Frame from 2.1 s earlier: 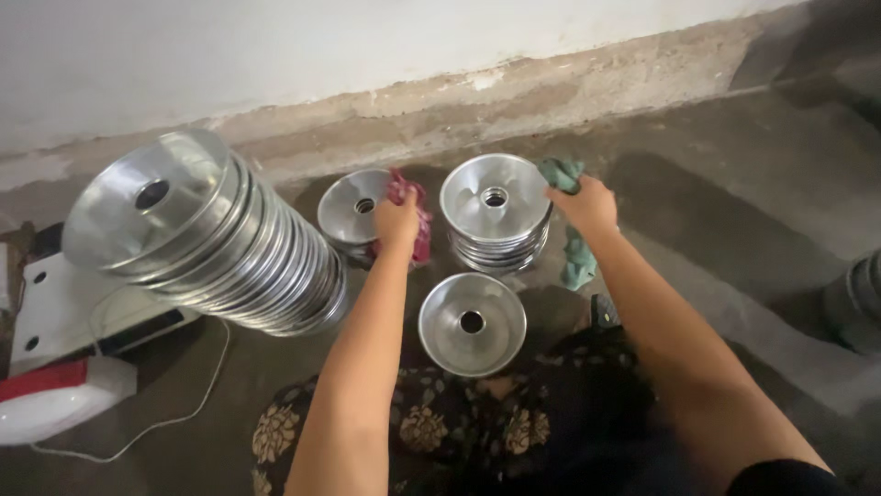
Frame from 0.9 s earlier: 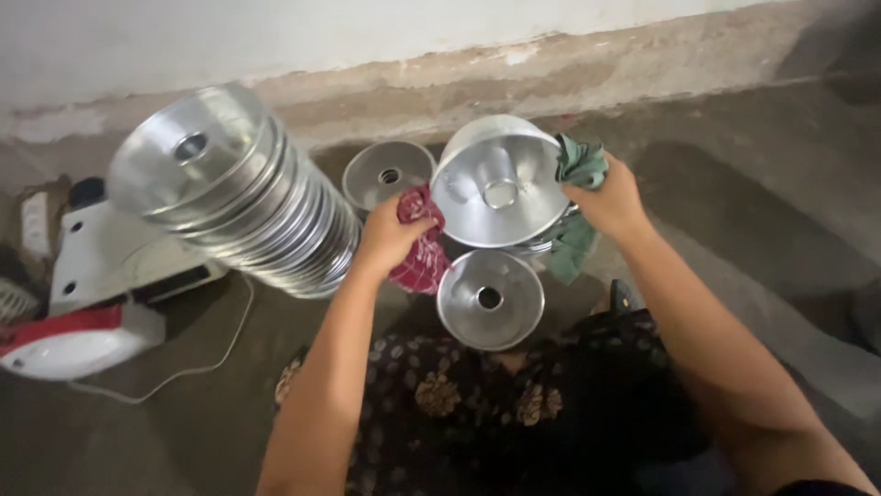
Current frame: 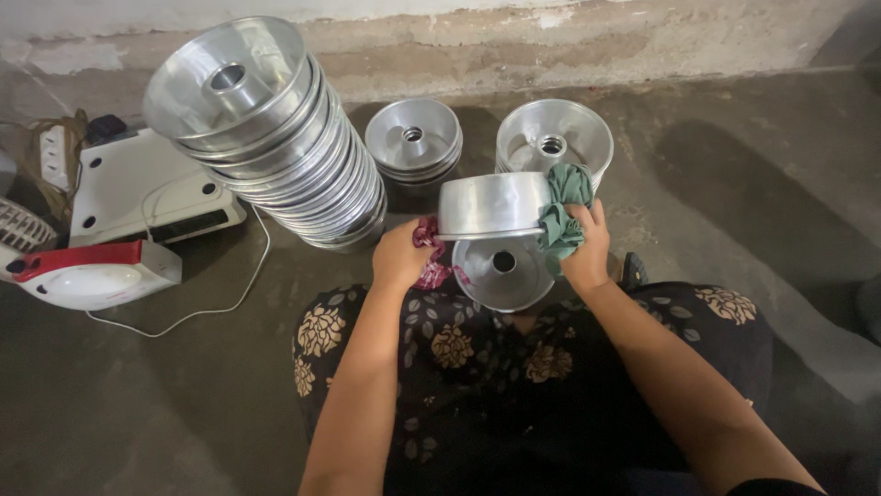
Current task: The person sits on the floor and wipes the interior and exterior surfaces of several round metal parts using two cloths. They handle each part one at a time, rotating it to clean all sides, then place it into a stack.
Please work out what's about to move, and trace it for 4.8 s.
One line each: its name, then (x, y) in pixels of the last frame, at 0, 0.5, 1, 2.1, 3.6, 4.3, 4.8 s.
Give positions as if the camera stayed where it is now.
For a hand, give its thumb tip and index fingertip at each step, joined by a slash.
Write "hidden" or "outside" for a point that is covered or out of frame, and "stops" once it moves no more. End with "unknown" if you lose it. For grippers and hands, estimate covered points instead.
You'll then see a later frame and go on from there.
aluminum ring cake pan: (496, 205) (498, 202) (480, 186) (486, 172) (447, 170) (414, 173) (418, 171)
red patterned cloth: (429, 254) (391, 234) (397, 204) (379, 216) (405, 220) (388, 219) (393, 214)
green cloth: (564, 211) (570, 210) (538, 252) (541, 229) (437, 179) (455, 241) (451, 244)
left hand: (438, 246)/(434, 220) (379, 208)/(364, 198) (387, 198)/(401, 189) (332, 205)/(378, 186) (434, 233)/(411, 197) (423, 238)/(380, 183) (429, 240)/(386, 178)
right hand: (558, 229)/(564, 208) (562, 226)/(574, 206) (529, 205)/(533, 195) (536, 198)/(544, 175) (447, 234)/(448, 221) (414, 184)/(431, 170) (408, 185)/(417, 164)

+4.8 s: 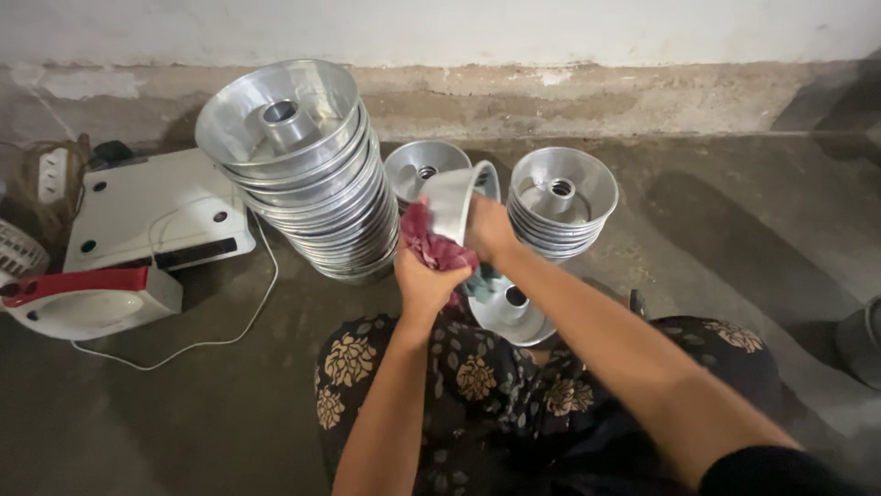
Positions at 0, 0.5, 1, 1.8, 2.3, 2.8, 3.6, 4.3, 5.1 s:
aluminum ring cake pan: (456, 205) (470, 218) (473, 219) (458, 196) (455, 219) (455, 218) (461, 222) stops
red patterned cloth: (432, 245) (441, 257) (441, 257) (404, 254) (412, 250) (411, 250) (416, 251) stops
green cloth: (482, 276) (494, 250) (503, 235) (457, 243) (582, 150) (665, 170) (721, 150) (668, 233) hidden
left hand: (467, 270)/(427, 211) (485, 282)/(431, 211) (468, 254)/(434, 228) (417, 248)/(395, 221) (428, 240)/(413, 226) (423, 239)/(405, 221) (427, 243)/(411, 228) (430, 242)/(416, 225) (432, 241)/(420, 228)
right hand: (443, 219)/(451, 199) (475, 218)/(458, 228) (504, 212)/(508, 219) (461, 274)/(465, 235) (665, 45)/(628, 71) (721, 138)/(678, 118) (851, 138)/(800, 120) (702, 183)/(699, 181) unknown

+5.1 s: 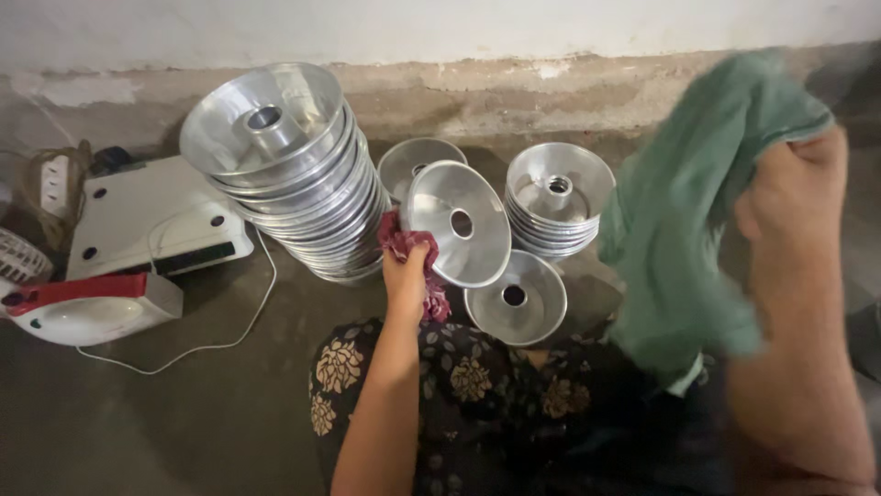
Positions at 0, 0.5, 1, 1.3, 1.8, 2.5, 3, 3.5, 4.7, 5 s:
aluminum ring cake pan: (457, 223) (459, 223) (459, 222) (467, 229) (459, 223) (452, 223) (447, 221) (435, 198) (486, 259) (441, 233)
red patterned cloth: (412, 251) (414, 252) (413, 250) (418, 253) (438, 255) (428, 263) (422, 261) (388, 250) (418, 251) (396, 259)
green cloth: hidden hidden hidden hidden hidden hidden (486, 256) (471, 264) (513, 207) (496, 241)
left hand: (423, 244)/(412, 231) (425, 247)/(403, 222) (423, 246)/(395, 217) (428, 248)/(424, 237) (467, 280)/(436, 225) (471, 286)/(424, 221) (465, 281)/(419, 223) (425, 248)/(392, 230) (427, 257)/(433, 251) (426, 280)/(404, 258)

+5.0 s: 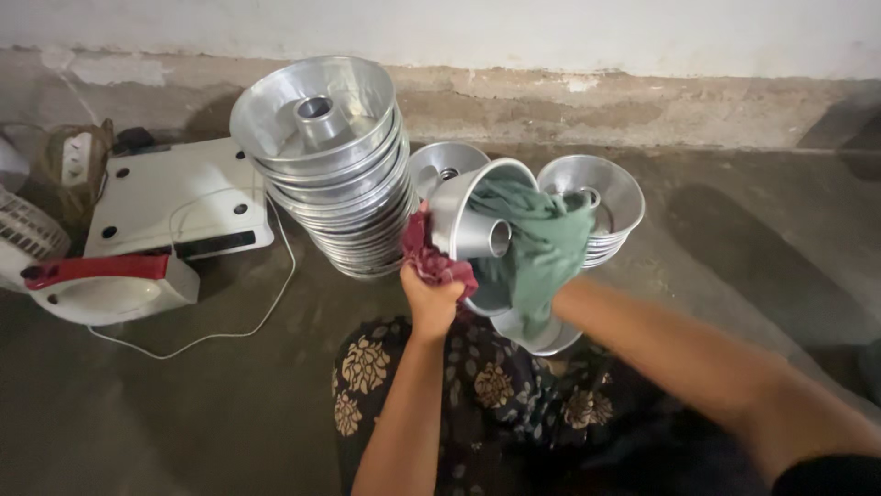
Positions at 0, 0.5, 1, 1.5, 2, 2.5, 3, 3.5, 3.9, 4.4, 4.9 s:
aluminum ring cake pan: (482, 234) (498, 217) (471, 233) (488, 254) (484, 231) (475, 224) (500, 239) (477, 200) (475, 180) (483, 208) (490, 227)
red patterned cloth: (432, 258) (422, 249) (408, 255) (429, 256) (402, 255) (419, 285) (443, 299) (445, 273) (443, 241) (471, 272) (455, 277)
green cloth: (541, 245) (491, 293) (542, 263) (541, 241) (492, 317) (557, 288) (612, 275) (563, 258) (544, 256) (551, 238) (591, 208)
left hand: (461, 280)/(440, 256) (450, 269)/(427, 230) (434, 276)/(412, 260) (448, 274)/(433, 252) (435, 270)/(419, 228) (372, 244)/(409, 217) (413, 245)/(442, 227) (407, 230)/(429, 206) (454, 229)/(461, 220) (507, 271)/(511, 272) (445, 251)/(435, 224)
right hand: (481, 272)/(481, 232) (441, 300)/(430, 252) (504, 286)/(493, 246) (481, 276)/(491, 233) (443, 341)/(441, 291) (503, 332)/(485, 266) (560, 276)/(574, 194) (509, 239)/(514, 202) (492, 252)/(494, 243) (496, 206)/(492, 177) (540, 180)/(534, 136)

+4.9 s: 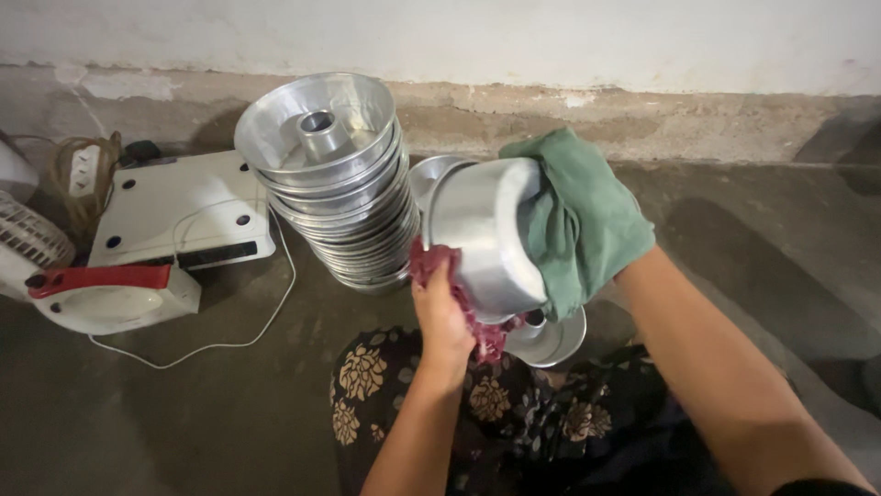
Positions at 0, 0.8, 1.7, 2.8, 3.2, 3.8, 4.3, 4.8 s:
aluminum ring cake pan: (486, 237) (445, 214) (458, 236) (468, 162) (451, 176) (451, 184) stops
red patterned cloth: (452, 287) (426, 290) (430, 285) (440, 211) (435, 196) (493, 226) (521, 219) (512, 227)
green cloth: (581, 218) (544, 268) (553, 258) (770, 262) (771, 253) (659, 234) (667, 237) (673, 239)
left hand: (442, 260)/(433, 235) (388, 245)/(405, 223) (424, 254)/(416, 238) (511, 193)/(502, 192) (480, 198)/(479, 193) (500, 211)/(500, 215) (549, 209)/(533, 197) (542, 208)/(532, 194)
right hand: (532, 191)/(526, 149) (491, 280)/(475, 251) (506, 265)/(494, 244) (780, 203)/(786, 182) (751, 207)/(753, 193) (644, 210)/(646, 203) (647, 225)/(653, 211) (652, 242)/(659, 221)

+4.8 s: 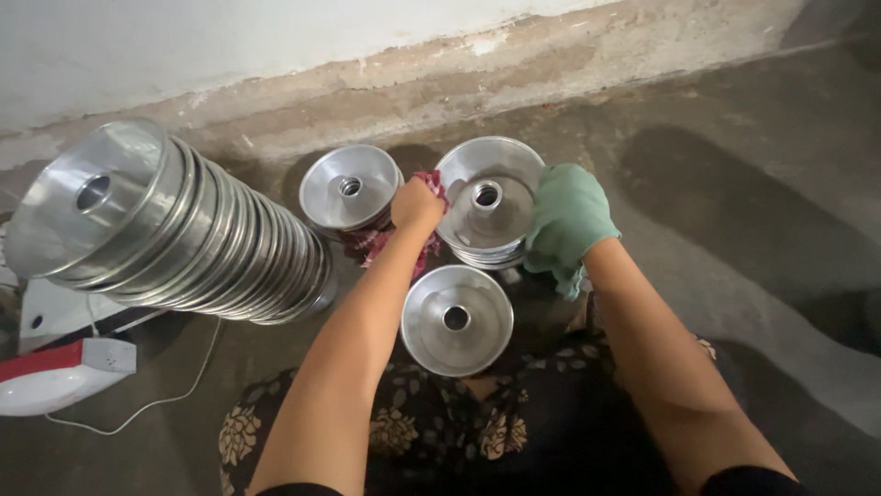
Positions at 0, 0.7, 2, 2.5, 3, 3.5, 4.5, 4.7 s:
aluminum ring cake pan: (489, 193) (504, 193) (498, 183) (496, 183) (499, 184) (499, 169) (420, 269) (418, 267)
red patterned cloth: (413, 227) (437, 224) (431, 226) (433, 228) (433, 226) (424, 218) (346, 305) (312, 295)
green cloth: (566, 223) (589, 216) (668, 273) (555, 249) (560, 248) (552, 249) (534, 301) (533, 306)
left hand: (441, 199)/(429, 184) (454, 205)/(442, 183) (448, 202)/(441, 193) (446, 201)/(441, 189) (454, 199)/(437, 177) (429, 173)/(418, 169) (332, 292)/(329, 285) (260, 296)/(285, 280)
right hand: (540, 234)/(549, 202) (555, 211)/(563, 192) (723, 293)/(730, 286) (537, 171)/(557, 146) (545, 173)/(552, 169) (548, 169)/(555, 143) (467, 298)/(464, 297) (461, 296)/(462, 297)

